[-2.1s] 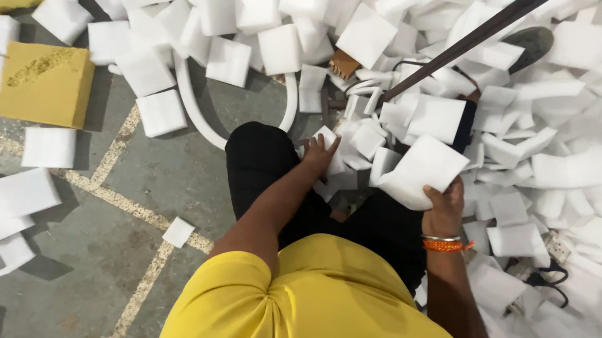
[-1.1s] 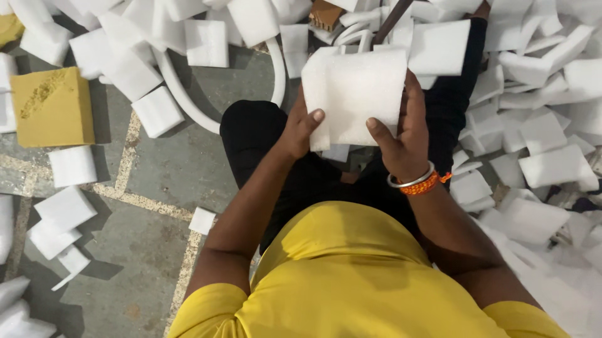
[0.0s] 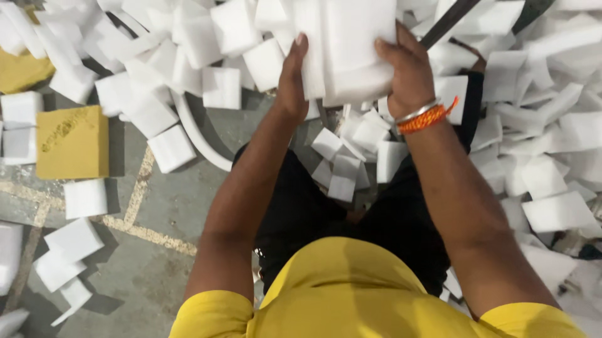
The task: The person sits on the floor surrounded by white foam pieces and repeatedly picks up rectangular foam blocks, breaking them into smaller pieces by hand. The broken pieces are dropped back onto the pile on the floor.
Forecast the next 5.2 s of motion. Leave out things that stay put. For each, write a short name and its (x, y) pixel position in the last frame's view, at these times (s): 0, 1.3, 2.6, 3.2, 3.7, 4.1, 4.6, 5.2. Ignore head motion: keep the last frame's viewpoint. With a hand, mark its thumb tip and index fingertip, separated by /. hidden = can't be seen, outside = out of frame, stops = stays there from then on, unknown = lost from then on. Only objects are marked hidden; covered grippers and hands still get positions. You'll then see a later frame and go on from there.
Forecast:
white angled foam piece: (359, 49) (345, 110) (371, 130) (376, 127) (362, 67) (353, 2) (353, 47) (347, 118)
white rectangular foam block: (309, 47) (309, 114) (323, 147) (330, 130) (315, 67) (308, 5) (311, 47) (312, 127)
left hand: (300, 41)/(316, 31) (298, 94)/(302, 77) (344, 149)/(302, 99) (335, 141)/(313, 95) (306, 74)/(298, 45) outside (301, 47)/(293, 12) (322, 155)/(298, 97)
right hand: (380, 46)/(377, 17) (350, 109)/(351, 84) (363, 133)/(384, 80) (376, 129)/(405, 92) (378, 57)/(383, 34) outside (359, 26)/(373, 3) (382, 94)/(364, 96)

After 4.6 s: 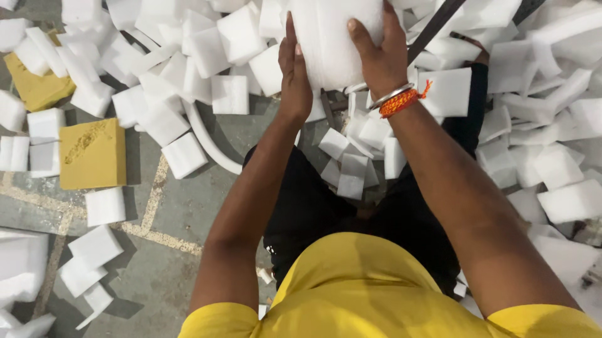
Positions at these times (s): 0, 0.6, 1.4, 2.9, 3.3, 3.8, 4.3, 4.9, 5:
white angled foam piece: (348, 42) (348, 112) (346, 62) (227, 214) hidden hidden hidden hidden hidden
white rectangular foam block: (307, 45) (312, 120) (298, 66) (205, 237) hidden hidden hidden hidden hidden
white square foam block: (268, 70) (268, 70) (268, 70) (268, 70) (268, 70) (268, 70) (268, 70) (280, 109) (290, 127)
white angled foam piece: hidden hidden hidden hidden hidden hidden hidden (474, 14) (477, 65)
left hand: (298, 46)/(288, 14) (325, 149)/(299, 96) (304, 63)/(284, 35) (193, 228)/(195, 228) (71, 301)/(72, 298) (265, 129)/(249, 111) (296, 88)/(281, 58) (261, 126)/(254, 106) (267, 135)/(269, 117)
right hand: (351, 21)/outside (380, 86)/(364, 90) (384, 70)/(384, 30) (322, 187)/(323, 162) (353, 162)/(354, 151) (415, 161)/(420, 151) (474, 116)/(495, 101) (474, 30)/(482, 7) (482, 76)/(508, 42)

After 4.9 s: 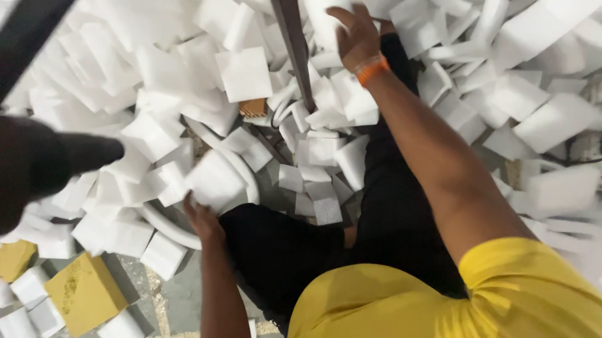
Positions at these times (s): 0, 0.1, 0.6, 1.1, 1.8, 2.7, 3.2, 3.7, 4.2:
white square foam block: (215, 181) (231, 194) (330, 241) (321, 219) (272, 239) (277, 240) (274, 214) (209, 132) (202, 133)
white angled foam piece: (329, 21) (356, 67) (428, 156) (425, 147) (327, 227) (328, 234) (315, 200) (243, 122) (231, 117)
left hand: (204, 208)/(189, 192) (214, 215)/(207, 197) (312, 232)/(316, 217) (318, 226)/(288, 202) (293, 266)/(253, 226) (304, 256)/(248, 205) (272, 223)/(258, 182) (180, 133)/(196, 105) (160, 136)/(182, 105)
right hand: (339, 33)/(331, 13) (366, 72)/(368, 36) (453, 187)/(447, 153) (432, 164)/(447, 122) (342, 237)/(351, 189) (347, 239)/(343, 189) (332, 200)/(322, 158) (250, 93)/(235, 73) (234, 86)/(229, 73)

